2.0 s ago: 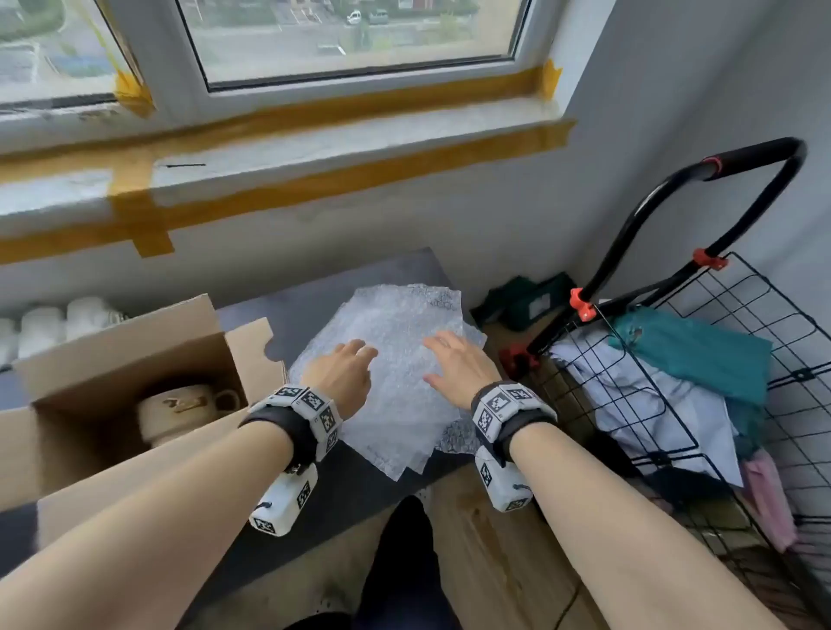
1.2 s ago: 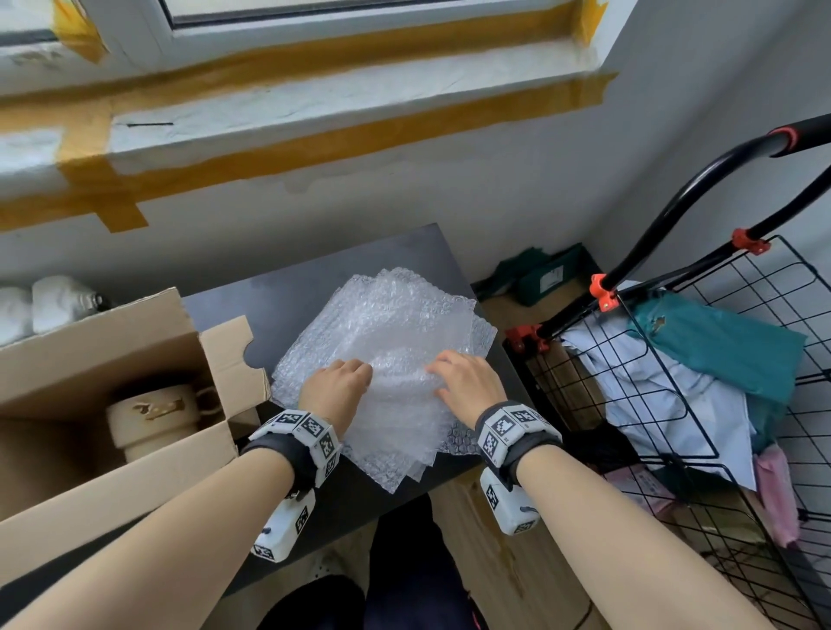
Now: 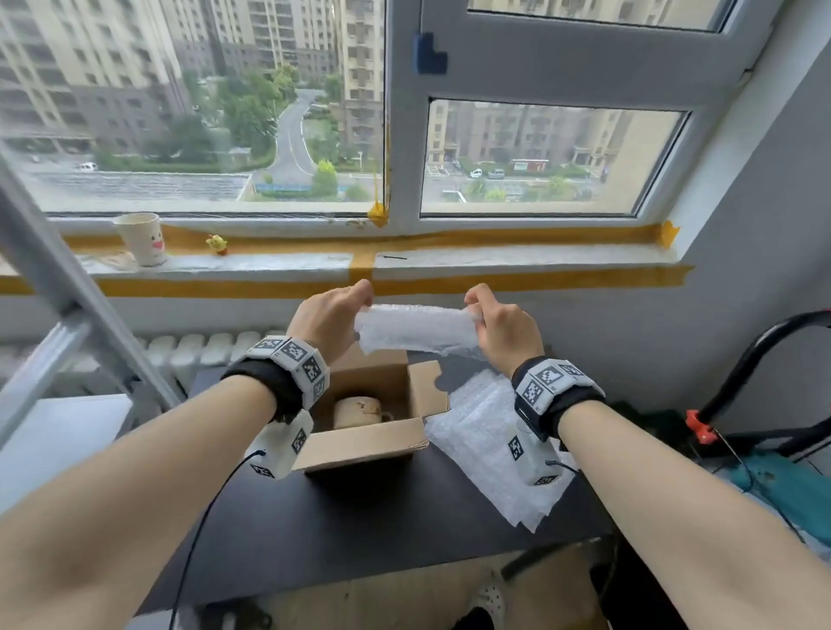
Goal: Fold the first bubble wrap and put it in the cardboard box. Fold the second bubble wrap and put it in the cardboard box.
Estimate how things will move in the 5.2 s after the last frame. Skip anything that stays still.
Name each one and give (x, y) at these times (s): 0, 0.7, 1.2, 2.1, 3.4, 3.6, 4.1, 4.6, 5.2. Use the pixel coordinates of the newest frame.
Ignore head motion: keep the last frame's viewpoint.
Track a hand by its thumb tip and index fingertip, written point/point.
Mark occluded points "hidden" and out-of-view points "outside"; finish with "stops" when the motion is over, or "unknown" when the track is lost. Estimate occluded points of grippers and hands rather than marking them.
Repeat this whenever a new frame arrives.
first bubble wrap sheet: (417, 329) (367, 376) (361, 378) (361, 402) (357, 393) stops
left hand: (350, 319)/(365, 305) (282, 419)/(328, 388) (341, 400)/(358, 377) (351, 410)/(354, 384) (345, 418)/(347, 395) (346, 416)/(346, 400) (348, 418)/(340, 403) (348, 403)/(347, 381) (468, 432)/(474, 406)
right hand: (479, 316)/(468, 303) (414, 361)/(388, 352) (382, 402)/(369, 365) (370, 406)/(373, 394) (352, 418)/(372, 399) (352, 417)/(371, 397) (357, 418)/(377, 399) (371, 405)/(373, 380) (489, 426)/(488, 400)

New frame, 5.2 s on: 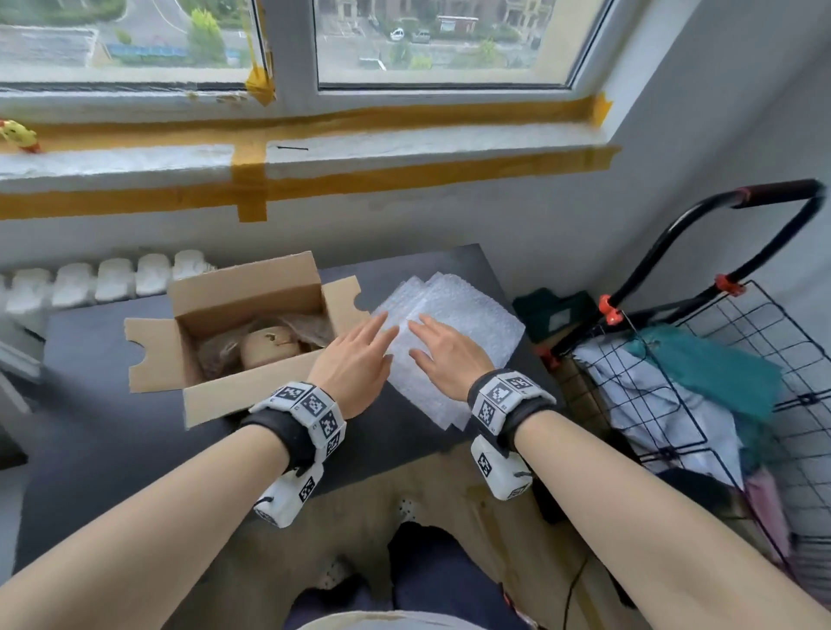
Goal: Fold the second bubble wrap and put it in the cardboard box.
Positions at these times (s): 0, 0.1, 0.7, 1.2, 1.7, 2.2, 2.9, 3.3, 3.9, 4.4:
second bubble wrap sheet: (452, 340) (452, 340) (452, 340) (459, 337) (471, 301) (382, 234) (238, 307) (249, 314) (234, 327) (250, 337)
left hand: (389, 356)/(394, 326) (415, 357)/(421, 328) (437, 359)/(439, 326) (420, 361)/(431, 352) (420, 302)/(442, 292) (308, 240)/(342, 219) (167, 385)/(204, 351) (241, 359)/(240, 365) (146, 373)/(158, 344) (224, 346)/(230, 346)
right hand: (412, 345)/(410, 317) (435, 348)/(434, 321) (473, 368)/(470, 328) (481, 361)/(475, 353) (494, 305)/(490, 308) (422, 233)/(412, 231) (291, 332)/(270, 326) (283, 337)/(272, 329) (290, 287)/(262, 259) (290, 330)/(258, 325)

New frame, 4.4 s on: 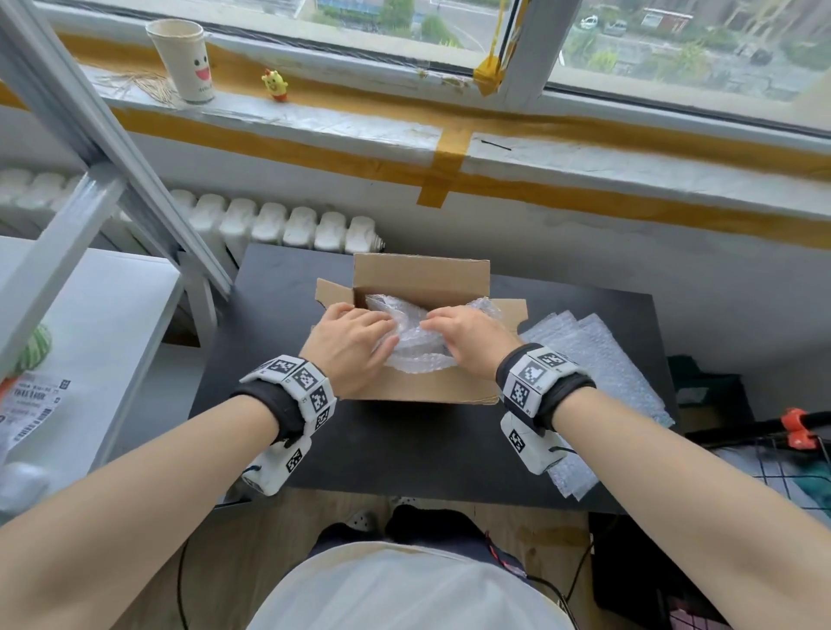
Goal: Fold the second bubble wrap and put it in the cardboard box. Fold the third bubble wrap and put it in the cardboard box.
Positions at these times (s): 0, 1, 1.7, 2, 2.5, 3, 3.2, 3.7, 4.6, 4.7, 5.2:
second bubble wrap sheet: (415, 333) (423, 332) (416, 328) (394, 329) (388, 325) (382, 331) (378, 332) (385, 336) (377, 331) stops
left hand: (397, 337)/(392, 333) (391, 341)/(383, 322) (392, 345)/(399, 321) (381, 339)/(380, 318) (377, 369)/(377, 354) (382, 354)/(362, 357) (370, 355)/(356, 348) (386, 345)/(383, 326) (525, 345)/(525, 331) (558, 357)/(555, 343) (581, 410)/(587, 376)
right hand: (450, 336)/(421, 320) (442, 321)/(446, 336) (475, 330)/(442, 317) (437, 335)/(394, 312) (419, 334)/(387, 326) (410, 329)/(375, 315) (401, 343)/(370, 320) (404, 345)/(376, 317) (558, 344)/(547, 330) (589, 355)/(578, 341) (613, 427)/(611, 389)

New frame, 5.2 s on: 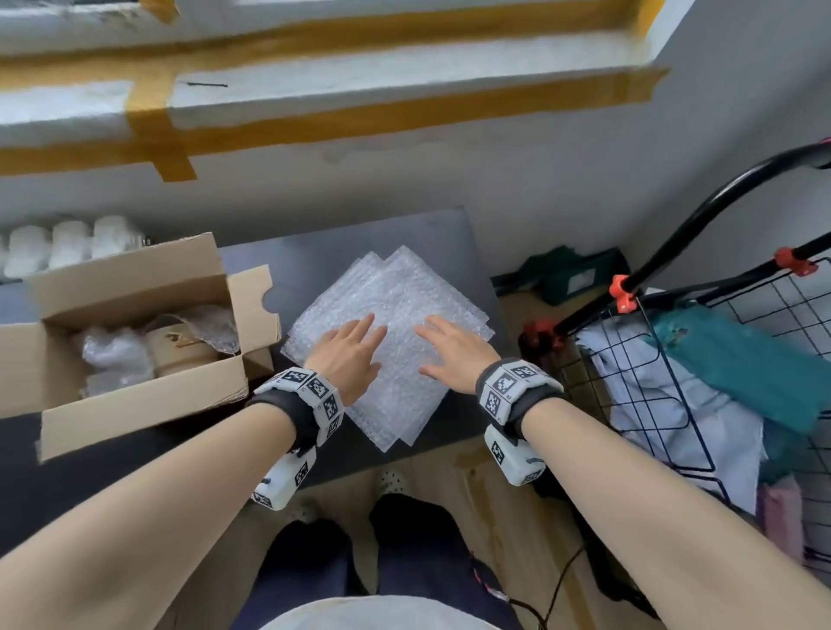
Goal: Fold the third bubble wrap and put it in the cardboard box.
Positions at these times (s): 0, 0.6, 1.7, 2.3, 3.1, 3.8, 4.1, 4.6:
third bubble wrap sheet: (396, 344) (399, 338) (391, 269) (146, 281) (124, 324) (158, 305) (169, 303) (178, 326)
left hand: (382, 358)/(386, 319) (378, 365)/(381, 330) (319, 262)/(355, 245) (54, 304)/(105, 282) outside (180, 347)/(187, 357) (193, 358)/(209, 343) (126, 369)/(166, 332)
right hand: (419, 364)/(416, 324) (421, 368)/(418, 326) (435, 257)/(426, 255) (222, 269)/(212, 266) (202, 352)/(181, 330) (243, 300)/(224, 272) (170, 268)/(123, 217) (151, 287)/(144, 291)

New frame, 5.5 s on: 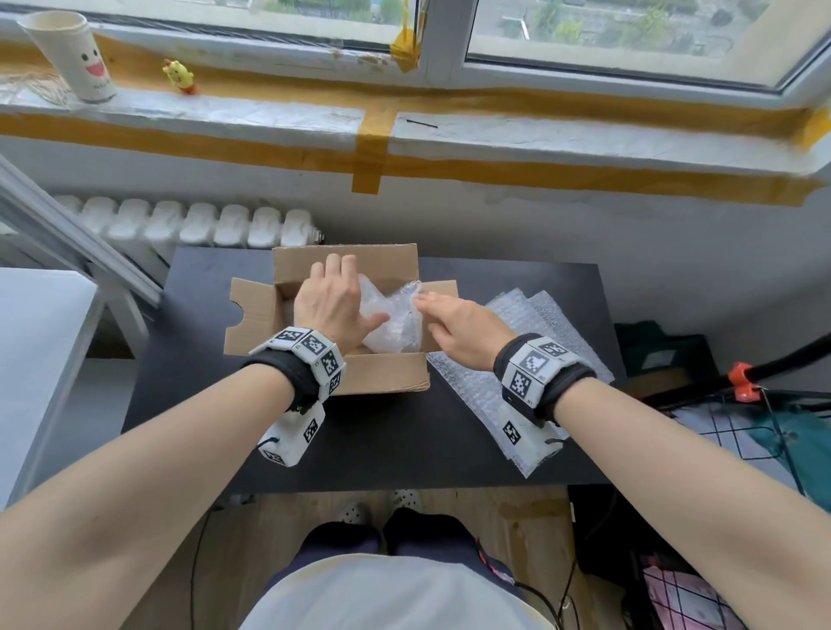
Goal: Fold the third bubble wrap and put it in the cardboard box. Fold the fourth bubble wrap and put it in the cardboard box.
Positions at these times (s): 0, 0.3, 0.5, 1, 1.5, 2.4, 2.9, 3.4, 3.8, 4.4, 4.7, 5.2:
second bubble wrap sheet: (304, 315) (304, 315) (304, 315) (304, 315) (304, 315) (321, 329) (309, 327) stops
fourth bubble wrap sheet: (513, 383) (513, 383) (513, 383) (513, 383) (513, 383) (513, 383) (513, 383) (513, 383) (513, 383) (513, 383) (523, 376) (551, 353)
left hand: (385, 318)/(351, 270) (383, 313)/(365, 276) (392, 313)/(402, 293) (398, 312)/(387, 308) (394, 336)/(397, 324) (321, 331)/(317, 323) (321, 334)/(308, 350) (360, 310)/(365, 300) (489, 341)/(500, 323) (507, 401)/(504, 356) (493, 391)/(497, 377) (513, 340)/(527, 337)
right hand: (438, 323)/(419, 310) (412, 331)/(407, 321) (432, 320)/(425, 314) (418, 347)/(408, 328) (406, 329)/(397, 302) (395, 345)/(382, 308) (402, 338)/(385, 319) (412, 326)/(410, 290) (518, 354)/(519, 324) (542, 408)/(544, 362) (544, 403)/(541, 380) (577, 358)/(576, 358)

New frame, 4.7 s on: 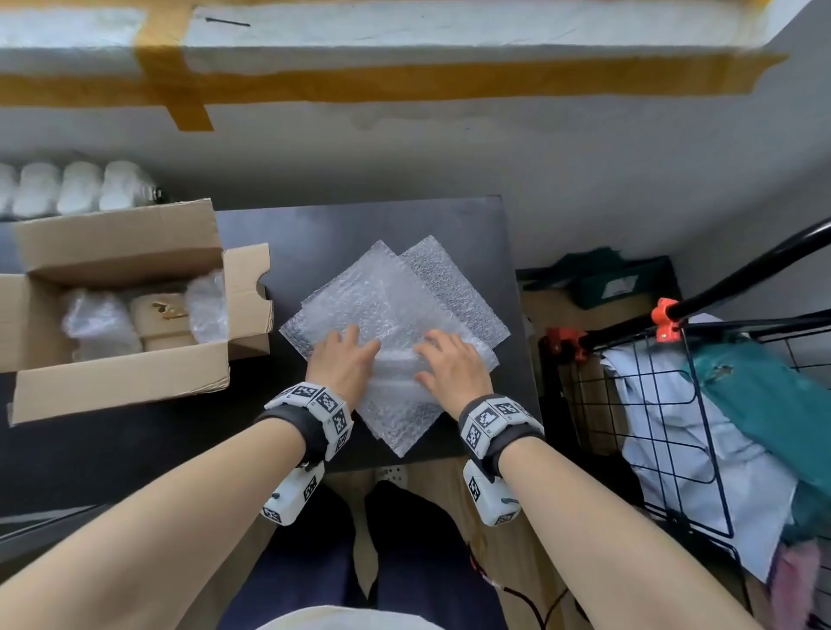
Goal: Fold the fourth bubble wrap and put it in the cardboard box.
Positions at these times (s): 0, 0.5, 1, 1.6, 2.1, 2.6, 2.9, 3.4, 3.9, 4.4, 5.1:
fourth bubble wrap sheet: (393, 344) (399, 322) (266, 211) (84, 270) (114, 255) (123, 239) (111, 234) (112, 297) (143, 302) (140, 307) (162, 308)
left hand: (359, 366)/(367, 347) (350, 311)/(369, 306) (183, 214)/(216, 193) (21, 258)/outside (30, 249)/outside (28, 240)/(14, 230) (19, 247)/(2, 239) outside/(21, 252) (103, 313)/(130, 308) (78, 294)/(111, 261) (121, 324)/(151, 283)
right hand: (419, 373)/(418, 346) (436, 323)/(438, 323) (336, 229)/(326, 213) (106, 296)/(109, 259) (160, 257)/(179, 227) (185, 225)/(200, 165) (187, 214)/(180, 207) (223, 243)/(193, 261) (170, 308)/(166, 290) (172, 292)/(168, 291) (178, 323)/(172, 271)

